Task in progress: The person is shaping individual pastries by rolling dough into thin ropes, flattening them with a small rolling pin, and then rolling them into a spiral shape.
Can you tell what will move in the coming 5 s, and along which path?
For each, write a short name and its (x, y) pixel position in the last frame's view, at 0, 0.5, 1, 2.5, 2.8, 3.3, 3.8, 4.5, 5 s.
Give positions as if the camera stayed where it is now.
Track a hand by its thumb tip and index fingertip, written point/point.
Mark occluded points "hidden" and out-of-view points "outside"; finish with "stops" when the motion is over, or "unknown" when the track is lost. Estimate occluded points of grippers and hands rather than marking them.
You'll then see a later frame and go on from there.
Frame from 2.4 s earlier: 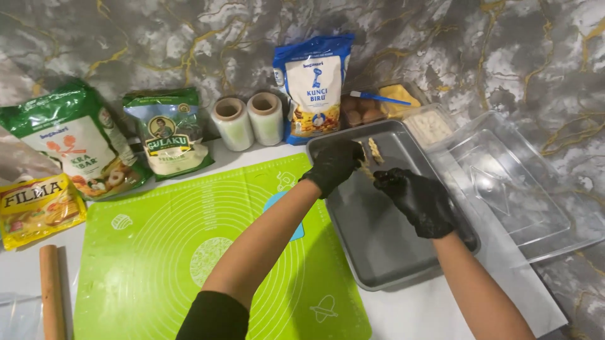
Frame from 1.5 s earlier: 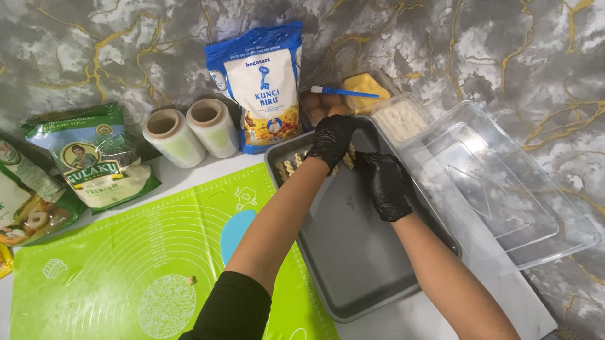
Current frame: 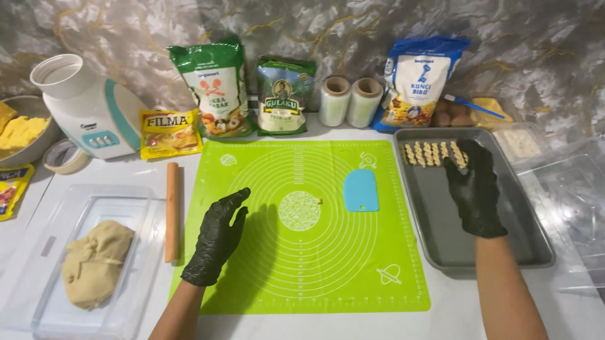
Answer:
large dough lump: (97, 263) (97, 263) (97, 263) (85, 267) (71, 271) (60, 243) (305, 230) (308, 238) (295, 230)
left hand: (243, 210)/(248, 191) (316, 213)/(315, 193) (213, 209)/(215, 208) (65, 250)/(67, 242) (50, 260)/(53, 250) (119, 257)/(116, 247) (303, 239)/(298, 208) (302, 247)/(303, 222) (298, 241)/(288, 203)
right hand: (448, 160)/(460, 143) (346, 213)/(348, 197) (353, 214)/(352, 198) (352, 213)/(352, 199) (352, 213)/(353, 200) (350, 206)/(351, 195) (290, 254)/(297, 200) (306, 238)/(307, 218) (306, 232)/(302, 213)

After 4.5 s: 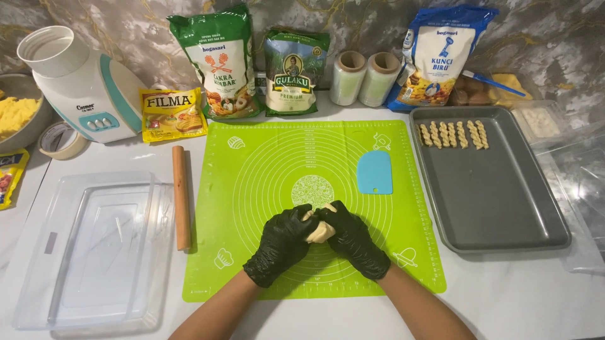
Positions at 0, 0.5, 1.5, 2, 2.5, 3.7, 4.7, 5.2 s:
large dough lump: (320, 228) (312, 223) (325, 217) (317, 222) (312, 223) (308, 224) (291, 226) (295, 228)
blue dough scraper: (374, 173) (374, 173) (374, 173) (374, 173) (374, 173) (350, 170) (328, 203) (319, 191)
left hand: (315, 237)/(316, 212) (317, 235)/(305, 195) (321, 222)/(328, 188) (349, 209)/(345, 187) (327, 225)/(319, 200) (327, 237)/(326, 211) (321, 221)/(318, 215) (318, 224)/(305, 224)
right hand: (319, 228)/(319, 208) (324, 225)/(318, 204) (336, 216)/(333, 203) (335, 218)/(334, 191) (328, 224)/(327, 202) (339, 187)/(366, 162) (333, 222)/(333, 194) (316, 217)/(320, 179)

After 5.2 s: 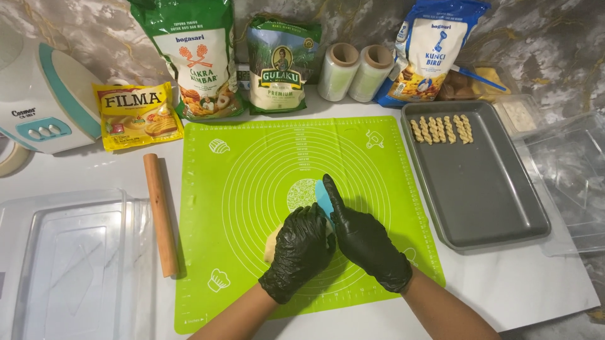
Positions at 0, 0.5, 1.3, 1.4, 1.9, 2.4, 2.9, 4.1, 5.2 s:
blue dough scraper: (324, 199) (326, 209) (312, 193) (309, 194) (341, 205) (337, 221) (329, 217) (333, 218) (306, 199)
left hand: (322, 232)/(306, 231) (324, 237)/(313, 240) (325, 232)/(317, 234) (329, 224)/(324, 221) (324, 226)/(320, 222) (325, 230)/(318, 222) (325, 230)/(320, 211) (309, 224)/(312, 226) (315, 227)/(308, 225)
right hand: (325, 230)/(328, 188) (330, 247)/(330, 224) (317, 220)/(314, 175) (316, 214)/(314, 223) (346, 210)/(357, 174) (340, 245)/(344, 217) (335, 239)/(334, 212) (340, 233)/(346, 205) (310, 224)/(311, 188)

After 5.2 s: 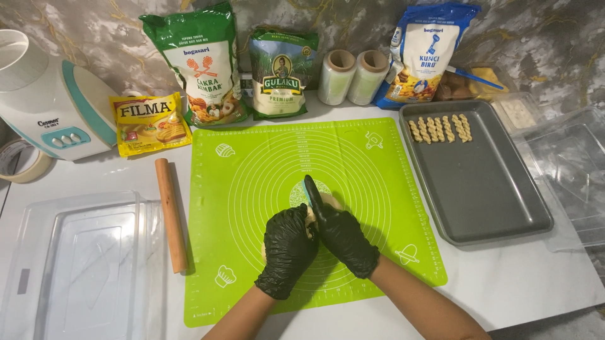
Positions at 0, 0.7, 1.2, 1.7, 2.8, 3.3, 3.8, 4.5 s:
large dough lump: (297, 229) (309, 231) (304, 234) (119, 265) (104, 287) stops
small dough portion: (331, 202) (331, 202) (331, 202) (328, 203) (316, 216) (304, 222) (316, 229) (320, 220)
blue dough scraper: (308, 196) (345, 243) (391, 196) (385, 197) stops
left hand: (316, 222)/(309, 219) (325, 239)/(312, 205) (311, 242)/(309, 212) (125, 247)/(89, 258) (335, 229)/(341, 228) (308, 223)/(308, 214) (336, 236)/(342, 234) (331, 225)/(321, 208)
right hand: (311, 218)/(310, 184) (361, 246)/(350, 216) (354, 220)/(364, 184) (341, 220)/(339, 199) (347, 205)/(327, 193) (317, 243)/(322, 205) (331, 233)/(325, 189) (328, 240)/(329, 199)

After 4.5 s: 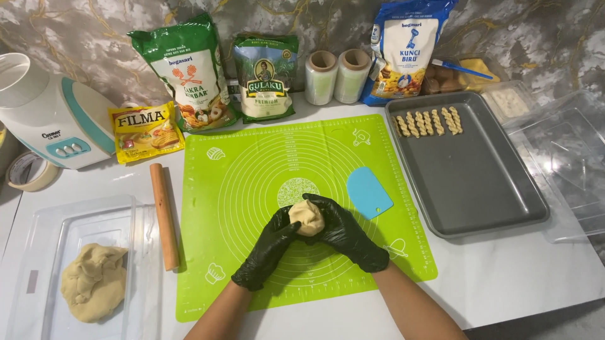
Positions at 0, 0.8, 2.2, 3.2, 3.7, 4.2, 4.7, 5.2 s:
small dough portion: (306, 218) (301, 229) (311, 244) (304, 243) (302, 235) (302, 230) (303, 244) (312, 230)
left hand: (306, 220)/(300, 204) (304, 228)/(304, 226) (304, 240)/(296, 212) (297, 233)/(293, 229) (275, 219)/(281, 215) (281, 222)/(287, 218) (299, 233)/(297, 234) (320, 232)/(324, 230)
right hand: (304, 235)/(306, 195) (306, 224)/(305, 223) (315, 220)/(314, 236) (306, 225)/(304, 228) (312, 224)/(313, 210) (319, 237)/(317, 221) (306, 233)/(304, 223) (330, 218)/(326, 217)

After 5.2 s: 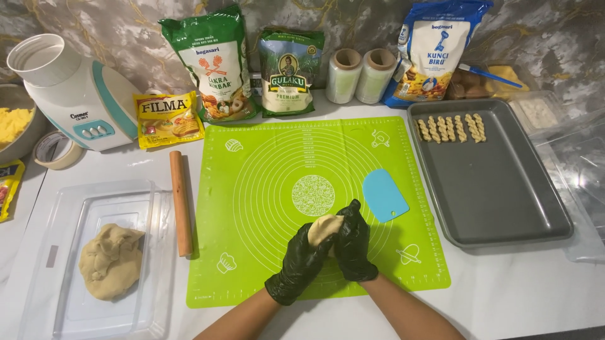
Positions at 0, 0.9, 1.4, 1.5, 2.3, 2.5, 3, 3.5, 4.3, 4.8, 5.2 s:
small dough portion: (324, 228) (322, 232) (314, 228) (317, 230) (315, 233) (315, 233) (314, 241) (323, 228) (321, 225) (319, 232) (318, 230)
left hand: (335, 230)/(339, 229) (321, 227)/(320, 223) (305, 221)/(305, 223) (306, 222)/(308, 220) (305, 223)/(309, 220) (312, 225)/(313, 220) (304, 218)/(311, 218) (316, 220)/(311, 220) (316, 222)/(319, 216) (320, 225)/(321, 213) (314, 224)/(316, 223)
right hand: (345, 218)/(341, 216) (337, 211)/(341, 219) (334, 212)/(333, 197) (339, 210)/(330, 199) (330, 217)/(335, 204) (333, 215)/(327, 203) (320, 218)/(314, 217) (342, 214)/(344, 199) (341, 215)/(343, 201) (336, 216)/(334, 205) (336, 217)/(339, 202)

